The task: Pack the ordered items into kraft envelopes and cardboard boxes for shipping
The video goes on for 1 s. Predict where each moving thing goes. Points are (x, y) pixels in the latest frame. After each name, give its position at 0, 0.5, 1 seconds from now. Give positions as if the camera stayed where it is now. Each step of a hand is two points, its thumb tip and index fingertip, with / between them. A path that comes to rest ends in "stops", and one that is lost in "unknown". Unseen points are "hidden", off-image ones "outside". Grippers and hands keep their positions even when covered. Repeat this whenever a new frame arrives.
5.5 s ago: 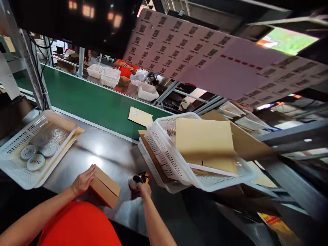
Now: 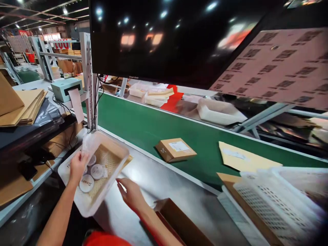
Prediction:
right hand: (120, 184)/(116, 181) (95, 168)/(98, 168) unknown

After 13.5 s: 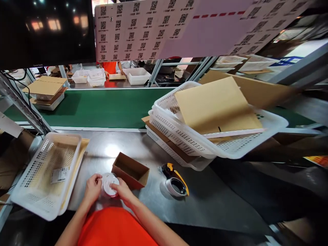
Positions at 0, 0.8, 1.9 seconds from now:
left hand: (100, 179)/(103, 179) (106, 183)/(108, 184) (97, 181)/(100, 174)
right hand: (111, 186)/(110, 178) (108, 183)/(109, 170) (114, 174)/(110, 176)

